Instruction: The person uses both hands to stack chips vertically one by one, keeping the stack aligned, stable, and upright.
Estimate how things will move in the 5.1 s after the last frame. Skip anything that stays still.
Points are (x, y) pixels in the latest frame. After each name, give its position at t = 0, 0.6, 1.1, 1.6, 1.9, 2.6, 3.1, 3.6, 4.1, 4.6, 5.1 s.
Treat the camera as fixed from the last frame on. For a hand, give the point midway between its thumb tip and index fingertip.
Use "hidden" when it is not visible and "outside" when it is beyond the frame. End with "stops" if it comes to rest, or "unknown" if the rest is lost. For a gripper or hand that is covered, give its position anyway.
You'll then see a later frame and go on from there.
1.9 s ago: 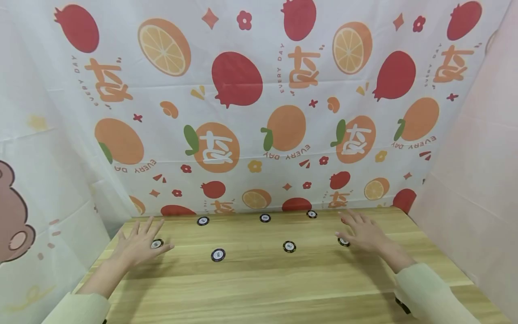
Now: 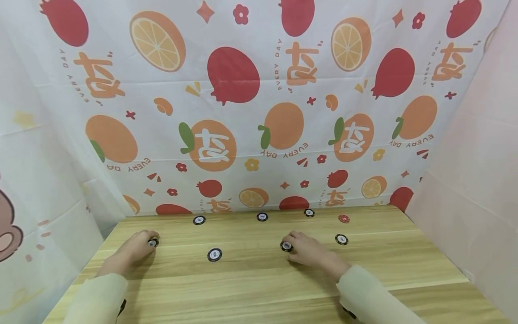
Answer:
black and white poker chip: (152, 243) (153, 243) (152, 243) (154, 242) (157, 242) (170, 245) (180, 245) (187, 245) (200, 248) (217, 251) (226, 255)
black and white poker chip: (287, 246) (286, 245) (286, 246) (288, 247) (287, 250) (284, 256) (284, 257) (281, 257) (279, 256) (276, 255) (275, 256)
left hand: (140, 243) (140, 244) (140, 245) (142, 244) (147, 245) (160, 248) (171, 247) (179, 247) (191, 250) (207, 254) (215, 258)
right hand: (271, 250) (269, 248) (268, 248) (269, 252) (269, 255) (267, 260) (266, 263) (263, 262) (261, 262) stops

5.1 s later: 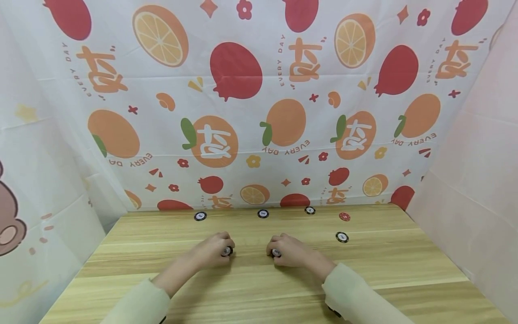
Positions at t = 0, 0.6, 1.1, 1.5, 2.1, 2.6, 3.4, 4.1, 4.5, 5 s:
black and white poker chip: (227, 251) (235, 251) (241, 251) (245, 251) (252, 250) (258, 250) (272, 247) (279, 250) stops
left hand: (216, 254) (223, 255) (230, 254) (234, 253) (242, 249) (247, 252) (259, 251) (265, 253) stops
right hand: (258, 258) (258, 258) (257, 258) (257, 257) (257, 257) (257, 256) (297, 241) (325, 237) stops

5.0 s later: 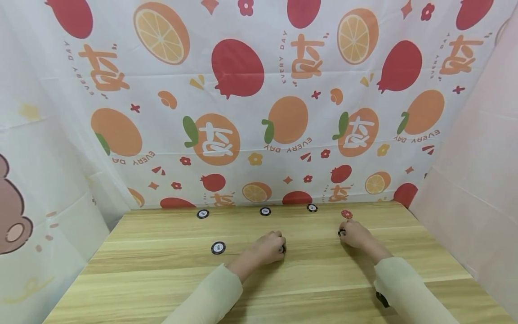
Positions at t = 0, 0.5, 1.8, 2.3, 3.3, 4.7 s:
black and white poker chip: (342, 233) (343, 233) (336, 233) (323, 237) (296, 245) (278, 247)
right hand: (329, 236) (329, 235) (320, 237) (308, 242) (279, 249) (262, 252)

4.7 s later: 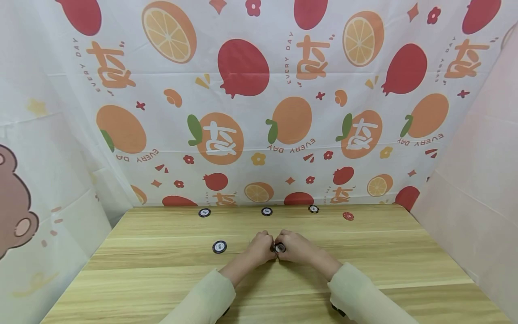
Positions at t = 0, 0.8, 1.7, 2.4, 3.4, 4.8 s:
left hand: (260, 255) (262, 252) (269, 253) stops
right hand: (264, 251) (265, 246) (307, 225) (298, 213) (297, 210) (294, 215)

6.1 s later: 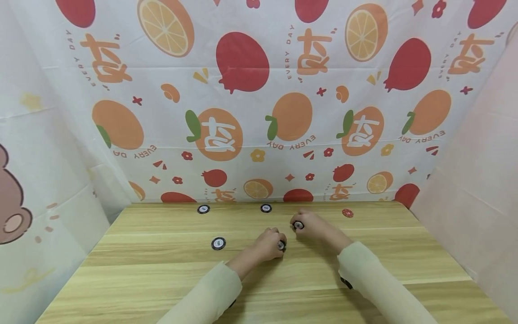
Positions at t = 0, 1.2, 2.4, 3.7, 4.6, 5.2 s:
black and white poker chip: (298, 225) (293, 233) (279, 243) stops
left hand: (270, 251) (268, 249) (258, 252) (253, 249) (207, 244) (208, 246)
right hand: (280, 229) (276, 237) (261, 247) stops

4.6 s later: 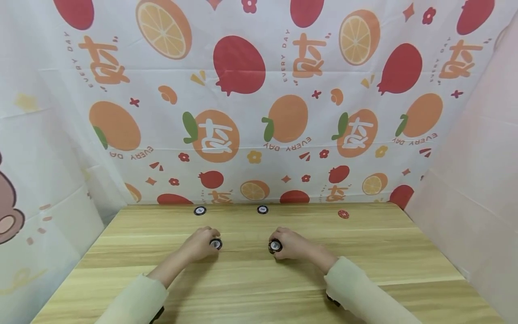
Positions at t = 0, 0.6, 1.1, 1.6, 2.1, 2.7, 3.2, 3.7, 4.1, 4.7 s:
black and white poker chip: (215, 244) (216, 244) (217, 243) (219, 242) (228, 239) (239, 240) (249, 241) (258, 243) (264, 244) (270, 245)
left hand: (204, 245) (204, 247) (205, 248) (206, 247) (215, 243) (226, 244) (237, 246) (245, 246) (253, 242) (259, 240)

